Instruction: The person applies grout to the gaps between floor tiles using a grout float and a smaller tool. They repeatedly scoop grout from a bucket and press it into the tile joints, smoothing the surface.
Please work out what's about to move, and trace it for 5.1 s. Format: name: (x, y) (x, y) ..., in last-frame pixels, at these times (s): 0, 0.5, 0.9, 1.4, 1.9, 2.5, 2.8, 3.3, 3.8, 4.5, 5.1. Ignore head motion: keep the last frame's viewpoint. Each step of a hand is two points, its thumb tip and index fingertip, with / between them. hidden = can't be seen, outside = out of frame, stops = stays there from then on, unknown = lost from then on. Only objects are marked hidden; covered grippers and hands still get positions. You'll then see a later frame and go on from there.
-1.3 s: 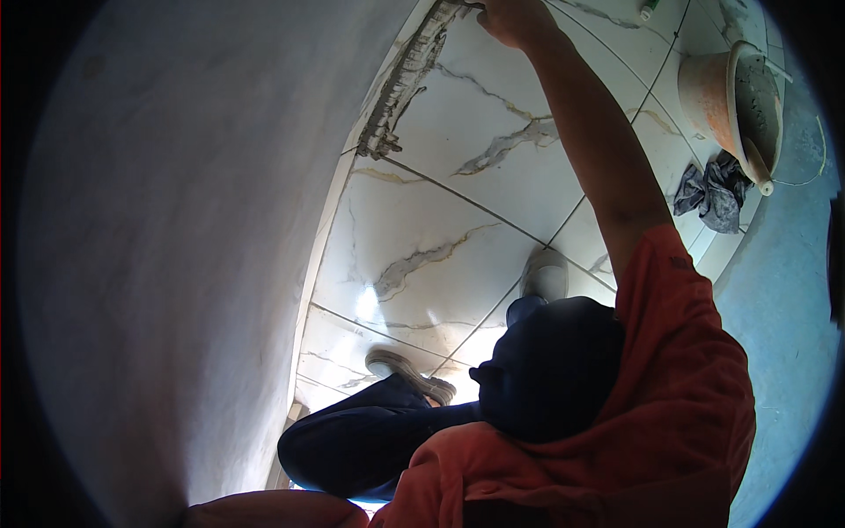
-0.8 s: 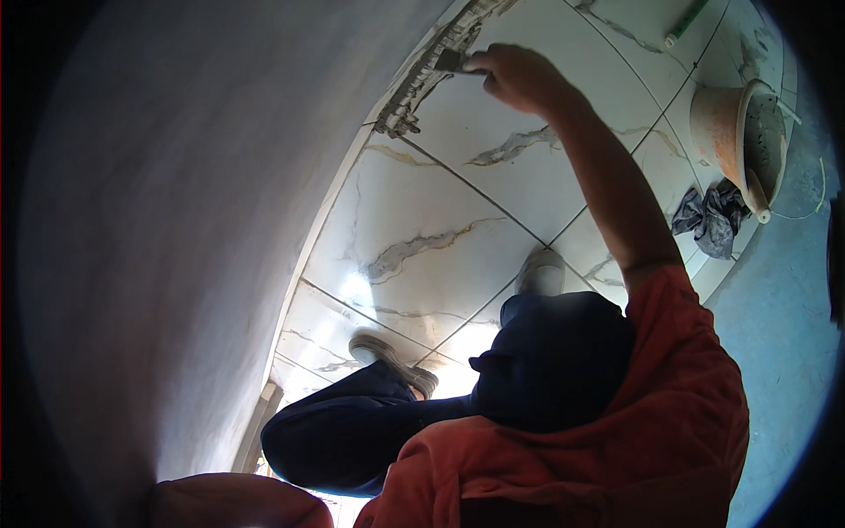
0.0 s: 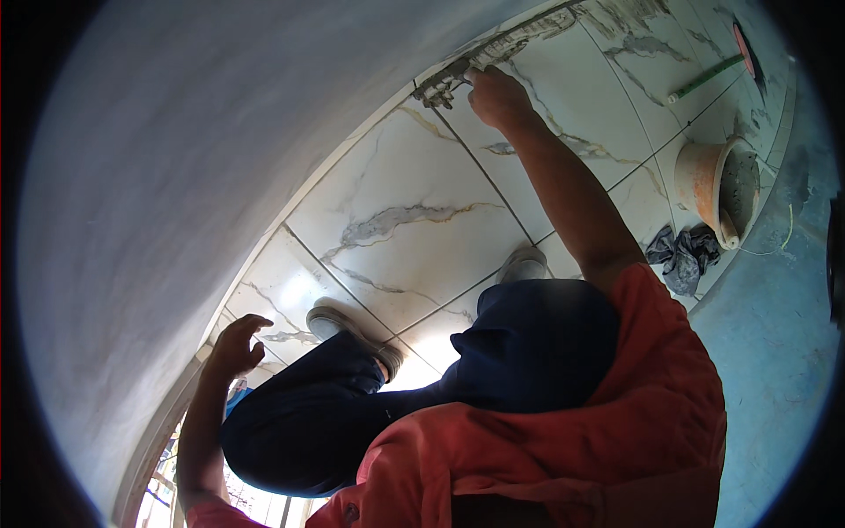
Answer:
small metal putty knife: (462, 71) (461, 76) (452, 82) (444, 86) (430, 91) (429, 92) (431, 95) (441, 82) (464, 87) (466, 80) (479, 58)
left hand: (259, 347)/(267, 326) (280, 349)/(283, 334) (271, 345)/(273, 330) (270, 346)/(271, 332) (272, 347)/(272, 331) (270, 346)/(270, 329) (270, 345)/(270, 329) (268, 344)/(267, 326) (265, 339)/(264, 323) stops
right hand: (475, 93)/(471, 73) (472, 95)/(471, 79) (467, 96)/(463, 89) (460, 105)/(458, 92) (447, 108)/(446, 100) (442, 112)/(445, 111) (448, 116)/(449, 110) (458, 97)/(458, 93) (482, 97)/(478, 93) (485, 92)/(484, 91) (500, 75)/(499, 72)

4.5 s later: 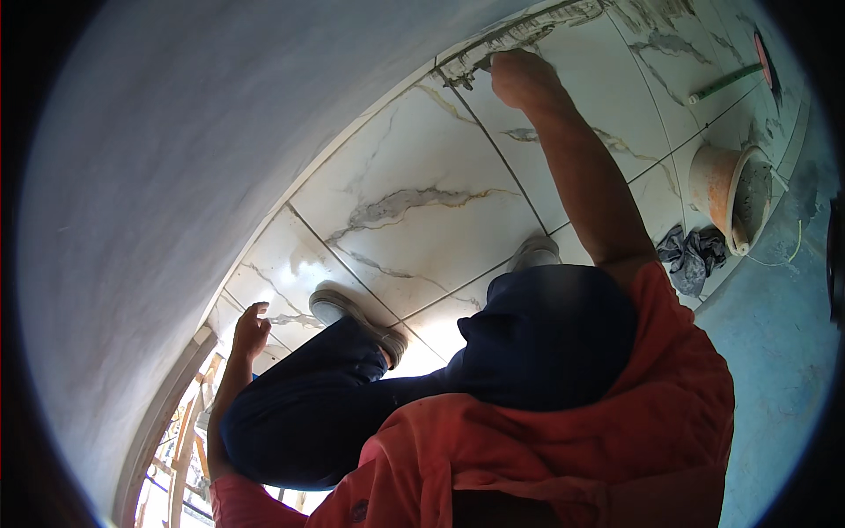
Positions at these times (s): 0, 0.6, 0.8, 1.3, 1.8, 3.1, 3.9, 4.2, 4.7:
small metal putty knife: (486, 62) (500, 40) (510, 42) (514, 35) (536, 37) (567, 29) (575, 20) (576, 19) hidden
left hand: (264, 323)/(265, 305) (265, 323)/(265, 306) (263, 323)/(264, 305) (264, 323)/(264, 305) (263, 317)/(263, 300) (259, 311)/(259, 294) (260, 329)/(260, 313) (260, 335)/(260, 319) (260, 338)/(259, 322)
right hand: (505, 75)/(503, 75) (522, 60)/(520, 56) (531, 59)/(527, 51) (532, 51)/(530, 42) (558, 48)/(552, 42) (584, 39)/(585, 40) (597, 30)/(601, 35) (601, 18)/(603, 12) (611, 21)/(614, 16)

